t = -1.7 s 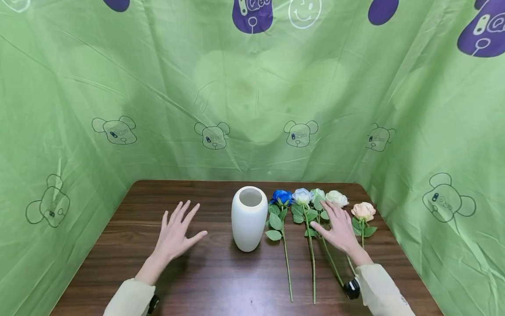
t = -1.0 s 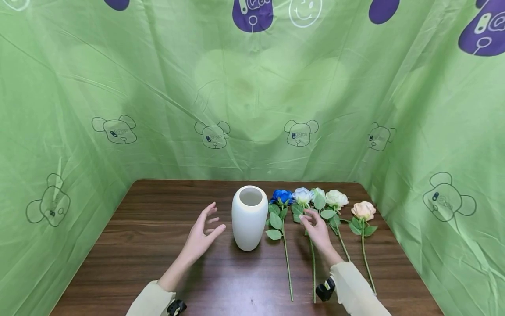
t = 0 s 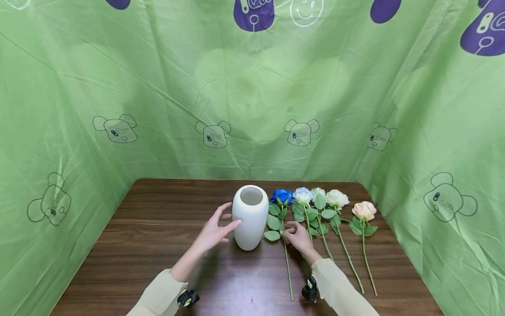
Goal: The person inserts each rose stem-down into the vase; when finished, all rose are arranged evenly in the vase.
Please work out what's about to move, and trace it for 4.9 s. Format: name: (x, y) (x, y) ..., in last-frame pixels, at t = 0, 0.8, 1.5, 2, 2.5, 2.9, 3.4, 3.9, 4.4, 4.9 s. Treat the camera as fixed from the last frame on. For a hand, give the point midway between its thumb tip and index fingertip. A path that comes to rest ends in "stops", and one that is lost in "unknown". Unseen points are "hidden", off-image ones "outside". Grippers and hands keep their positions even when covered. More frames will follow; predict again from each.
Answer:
deep blue rose: (282, 215) (282, 214) (286, 198) (299, 182) (315, 154) (331, 134) (301, 124) (259, 149) (244, 169) (242, 182)
right hand: (283, 230) (282, 234) (290, 221) (296, 207) (306, 183) (311, 157) (285, 154) (259, 177) (251, 189) (251, 190)

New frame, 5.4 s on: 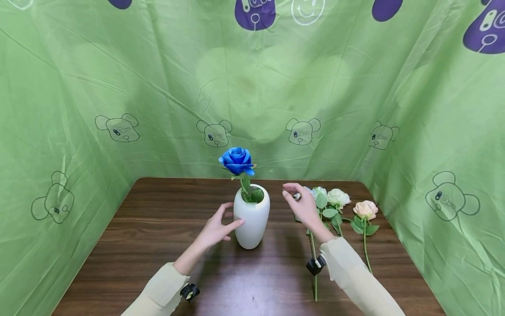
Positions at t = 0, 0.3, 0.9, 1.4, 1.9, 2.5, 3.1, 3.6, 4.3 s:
pale blue-white rose: (304, 208) (304, 208) (304, 208) (308, 212) (304, 212) (305, 199) (313, 178) (337, 156) (338, 130)
right hand: (283, 190) (293, 203) (310, 220) (310, 225) (305, 225) (302, 213) (307, 193) (328, 162) (315, 145)

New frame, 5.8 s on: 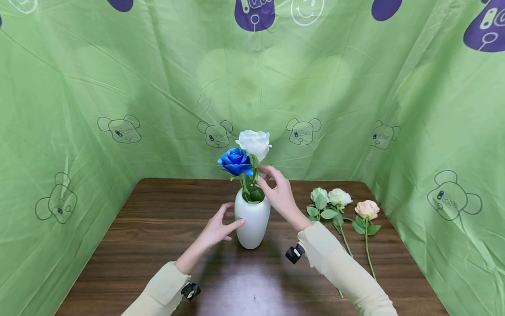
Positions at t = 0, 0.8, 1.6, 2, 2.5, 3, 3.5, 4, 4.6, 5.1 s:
pale blue-white rose: (254, 162) (255, 172) stops
light green rose: (319, 212) (319, 212) (319, 212) (319, 212) (319, 212) (319, 213) (312, 212) (301, 198) (300, 177) (316, 152)
right hand: (256, 172) (254, 181) (290, 196) (305, 210) (323, 224) (319, 231) (313, 227) (306, 216) (303, 198) (311, 173)

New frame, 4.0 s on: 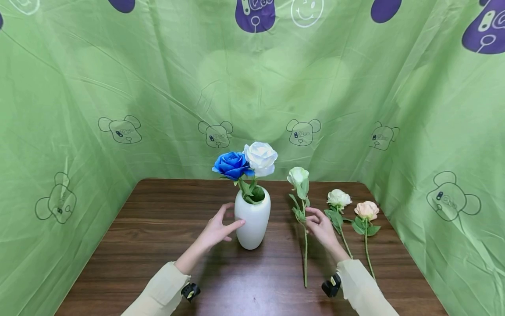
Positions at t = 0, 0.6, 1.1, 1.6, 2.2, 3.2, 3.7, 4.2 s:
light green rose: (302, 196) (304, 173) (319, 151) (341, 126) (300, 132) (286, 161) (279, 163) (276, 169)
right hand: (306, 217) (303, 198) (311, 173) (325, 147) (291, 160) (273, 184) (270, 186) (267, 193)

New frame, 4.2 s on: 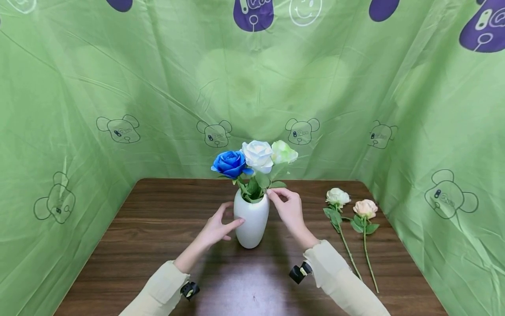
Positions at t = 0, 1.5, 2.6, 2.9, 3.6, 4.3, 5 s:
cream white rose: (335, 214) (335, 212) (323, 198) (318, 185) (341, 156) (330, 135) (254, 162)
right hand: (266, 192) (335, 218) (326, 214) (319, 205) (327, 177) (305, 162) (257, 193)

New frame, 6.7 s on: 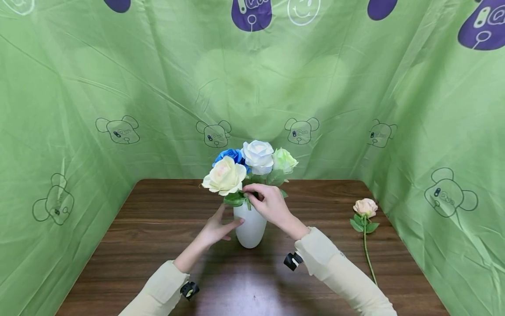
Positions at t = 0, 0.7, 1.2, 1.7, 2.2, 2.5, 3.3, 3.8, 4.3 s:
peach rose: (365, 225) (365, 225) (365, 225) (365, 225) (365, 225) (364, 222) (357, 223) (335, 203) (323, 183)
right hand: (243, 193) (288, 179) (319, 188) (330, 204) (353, 218) (365, 227) (358, 235) (337, 216) (322, 202)

